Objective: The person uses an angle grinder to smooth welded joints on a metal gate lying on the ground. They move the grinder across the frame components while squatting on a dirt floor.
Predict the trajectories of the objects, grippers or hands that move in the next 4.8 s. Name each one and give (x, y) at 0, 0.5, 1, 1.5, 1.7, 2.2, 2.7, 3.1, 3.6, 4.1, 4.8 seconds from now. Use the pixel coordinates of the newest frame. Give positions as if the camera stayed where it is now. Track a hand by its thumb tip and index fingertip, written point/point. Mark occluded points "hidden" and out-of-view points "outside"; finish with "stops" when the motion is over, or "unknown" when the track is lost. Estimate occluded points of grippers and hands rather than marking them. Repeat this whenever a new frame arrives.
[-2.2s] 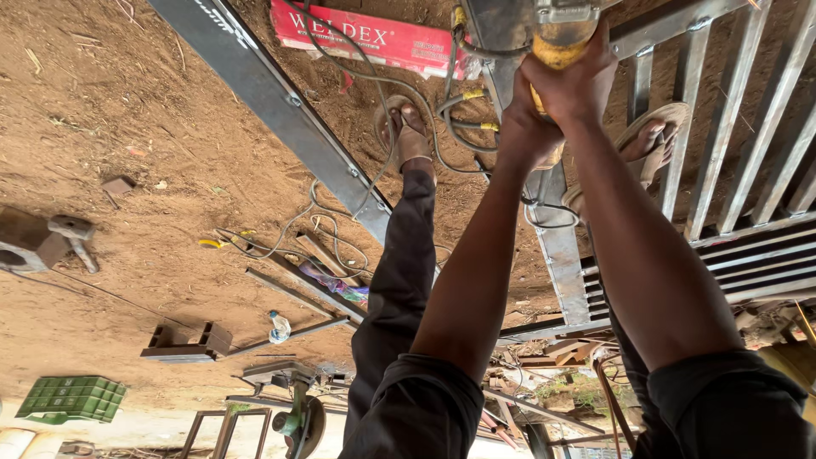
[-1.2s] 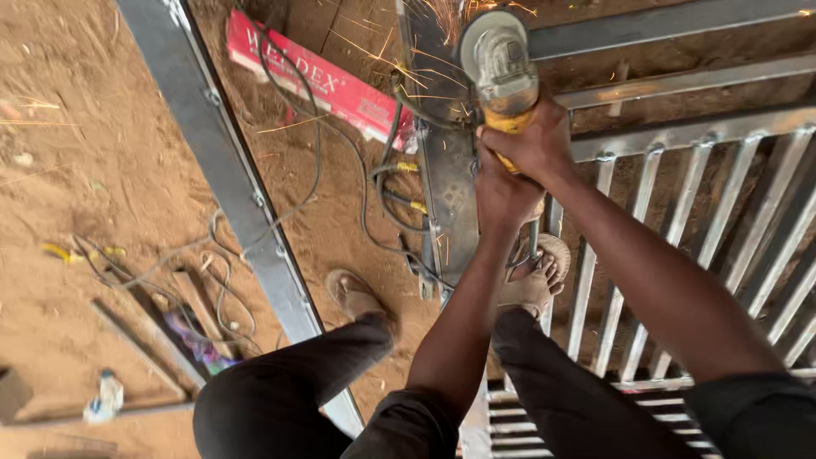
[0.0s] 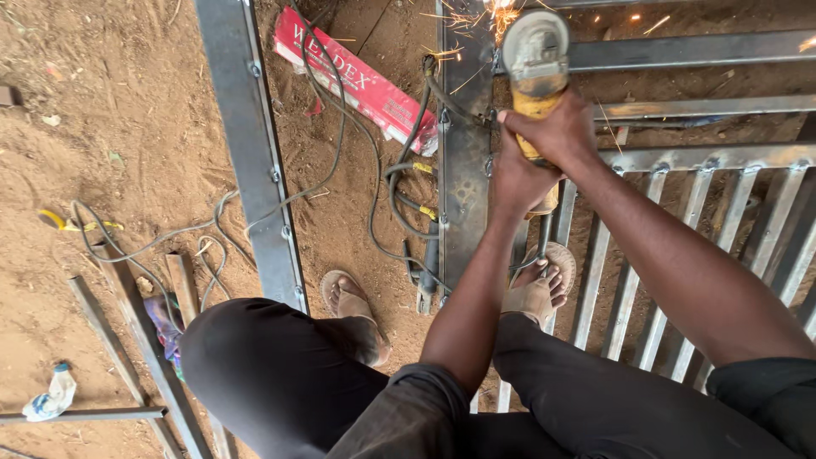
yellow angle grinder: (539, 94) (533, 98) (531, 94) (523, 94) (538, 91) (531, 87) (536, 95) (537, 100) (527, 108) (524, 110) (532, 92)
left hand: (569, 170)/(516, 119) (559, 166)/(512, 122) (560, 165)/(502, 114) (561, 159)/(511, 113) (565, 164)/(511, 113) (563, 156)/(516, 112) (562, 168)/(502, 110) (564, 172)/(509, 121) (558, 175)/(505, 127) (560, 175)/(508, 131) (568, 160)/(513, 114)
right hand: (503, 118)/(541, 91) (500, 126)/(533, 92) (498, 117)/(528, 91) (495, 115)/(527, 78) (507, 110)/(544, 82) (500, 111)/(543, 75) (501, 113)/(532, 86) (502, 120)/(526, 98) (495, 133)/(526, 102) (497, 134)/(533, 98) (503, 115)/(524, 92)

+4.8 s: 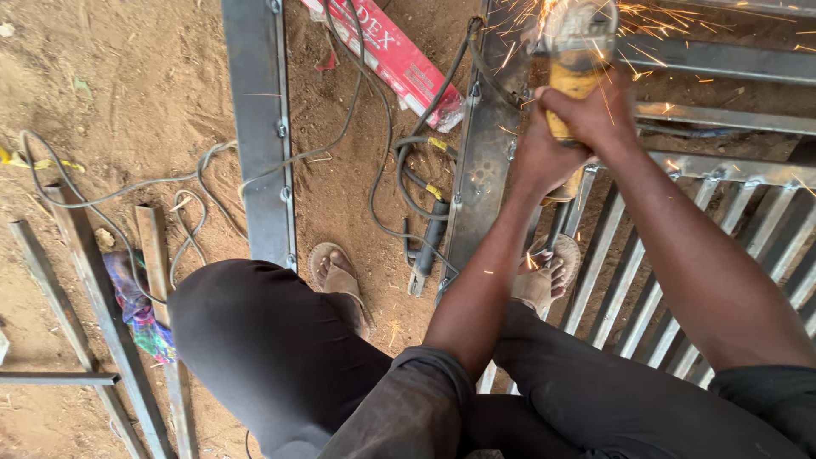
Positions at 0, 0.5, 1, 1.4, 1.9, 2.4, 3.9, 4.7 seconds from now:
yellow angle grinder: (575, 77) (666, 129) (763, 212) (748, 212) (559, 157) (557, 151) (556, 147) (538, 142)
red Weldex electrode box: (386, 51) (386, 51) (386, 51) (417, 7) (387, 22) stops
left hand: (603, 152)/(550, 97) (532, 165)/(532, 120) (522, 34)/(522, 31) (524, 67)/(517, 67) (571, 250)/(527, 174) (563, 214)/(526, 156) (558, 215)/(523, 156) (544, 213)/(514, 151)
right hand: (541, 97)/(563, 76) (640, 132)/(687, 117) (740, 217)/(768, 194) (726, 220)/(775, 191) (531, 168)/(560, 140) (523, 163)/(558, 139) (522, 154)/(563, 131) (510, 148)/(550, 128)

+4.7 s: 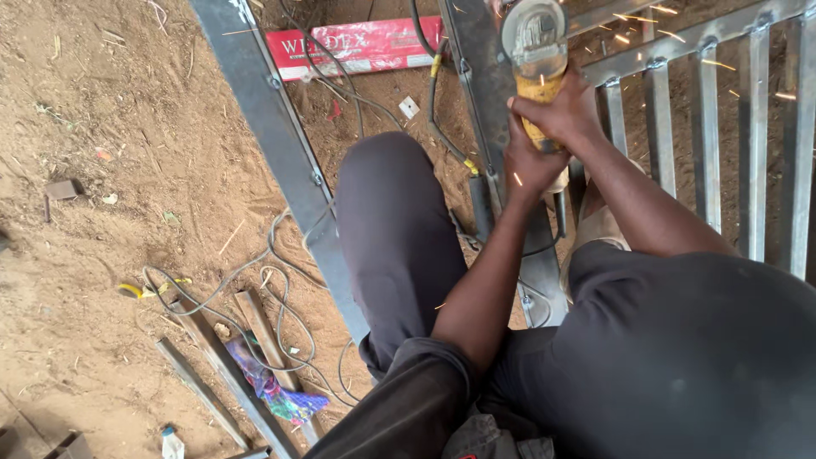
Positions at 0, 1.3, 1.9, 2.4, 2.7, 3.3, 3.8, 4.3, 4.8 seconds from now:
yellow angle grinder: (539, 82) (536, 85) (536, 86) (546, 89) (547, 92) (546, 87) (538, 85) (540, 74) (501, 92)
left hand: (576, 143)/(520, 100) (572, 147)/(514, 100) (567, 153)/(512, 106) (567, 157)/(516, 103) (568, 161)/(513, 106) (565, 161)/(515, 103) (566, 153)/(512, 103) (568, 144)/(513, 91) (548, 142)/(483, 113)
right hand: (515, 100)/(546, 64) (514, 103)/(547, 70) (517, 104)/(557, 67) (521, 104)/(555, 73) (521, 106)/(558, 76) (516, 105)/(553, 75) (514, 101)/(549, 67) (518, 89)/(557, 50) (484, 115)/(512, 72)

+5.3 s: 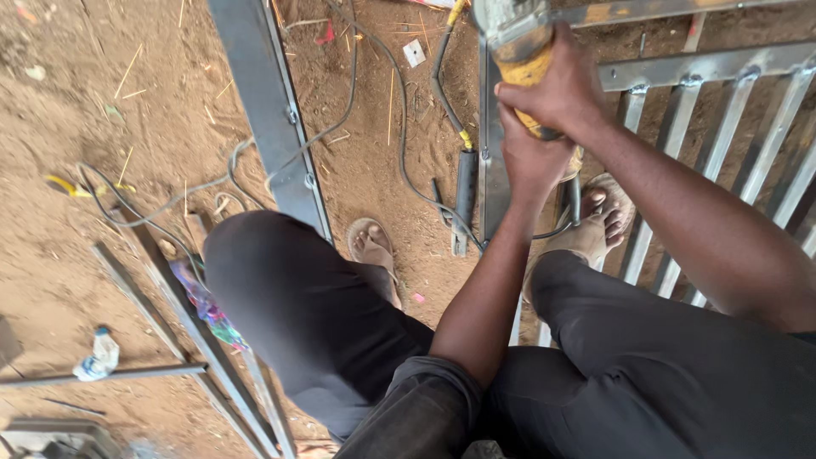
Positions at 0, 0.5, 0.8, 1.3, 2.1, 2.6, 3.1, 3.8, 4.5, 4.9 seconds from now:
yellow angle grinder: (525, 61) (538, 43) (548, 50) (541, 38) (534, 40) outside outside outside outside outside
left hand: (585, 122)/(516, 84) (606, 98)/(537, 72) (636, 91)/(559, 81) (630, 70)/(560, 69) (637, 51)/(568, 55) (642, 2)/outside outside outside outside outside
right hand: (503, 90)/(540, 36) (520, 79)/(554, 12) (538, 87)/(561, 14) (529, 76)/outside (533, 71)/outside outside outside outside outside outside

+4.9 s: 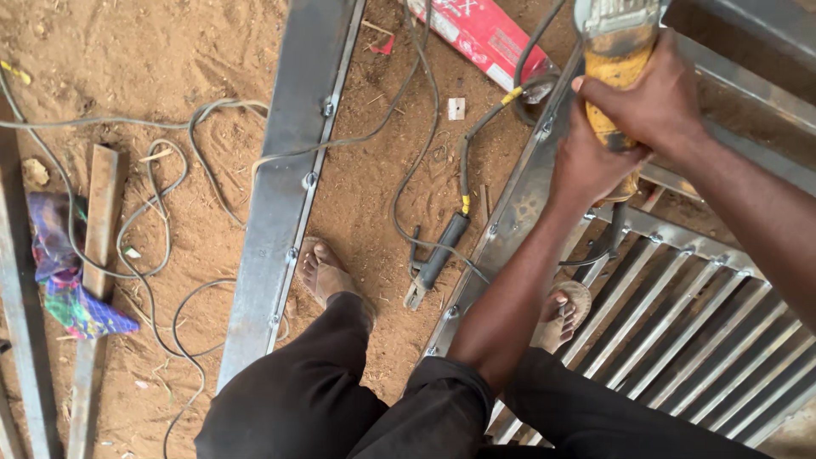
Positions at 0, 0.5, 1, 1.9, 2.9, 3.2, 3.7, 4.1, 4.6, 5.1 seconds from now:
yellow angle grinder: (616, 61) (433, 36) (424, 29) (420, 26) (411, 85) (396, 128) (395, 125) (386, 124) stops
left hand: (655, 150)/(584, 87) (500, 85)/(418, 59) (499, 87)/(411, 61) (497, 88)/(412, 63) (481, 142)/(413, 117) (463, 159)/(397, 148) (462, 160)/(389, 148) (457, 161)/(392, 145) (453, 169)/(386, 152) (457, 171)/(381, 151)
right hand: (584, 88)/(643, 41) (416, 60)/(430, 18) (402, 54)/(412, 15) (404, 60)/(415, 13) (400, 121)/(417, 53) (390, 158)/(393, 80) (387, 156)/(393, 82) (380, 157)/(386, 87) (373, 159)/(380, 89) (381, 156)/(394, 89)

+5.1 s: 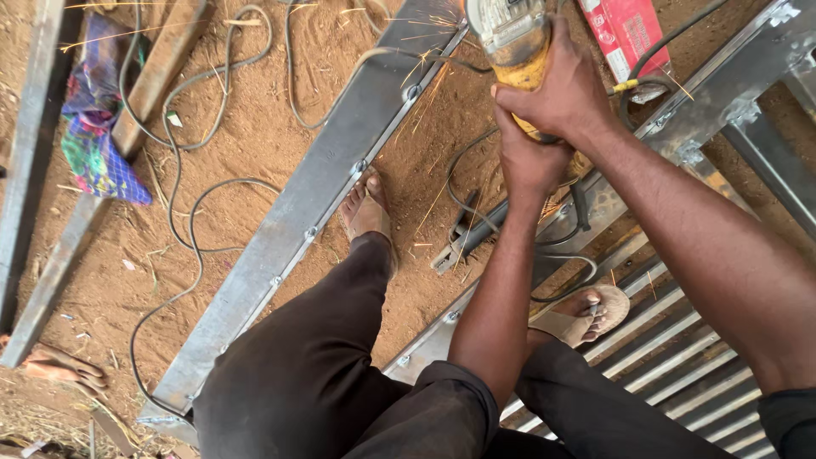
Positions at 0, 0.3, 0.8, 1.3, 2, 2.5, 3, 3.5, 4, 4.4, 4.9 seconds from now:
yellow angle grinder: (520, 64) (520, 53) (501, 74) (512, 62) (519, 60) (512, 68) (491, 131) (429, 167) (404, 174) (410, 176) (405, 160)
left hand: (576, 129)/(499, 87) (574, 121)/(500, 80) (567, 121)/(494, 89) (561, 122)/(498, 86) (565, 125)/(506, 86) (571, 127)/(497, 84) (556, 171)/(487, 149) (481, 226)/(427, 204) (428, 244)/(376, 194) (419, 237)/(378, 186) (425, 224)/(380, 180)
right hand: (502, 90)/(545, 23) (497, 80)/(538, 14) (488, 101)/(517, 32) (488, 88)/(527, 14) (493, 87)/(534, 16) (492, 93)/(532, 17) (477, 167)/(500, 100) (402, 186)/(437, 147) (373, 186)/(417, 167) (378, 181)/(419, 170) (378, 173)/(417, 158)

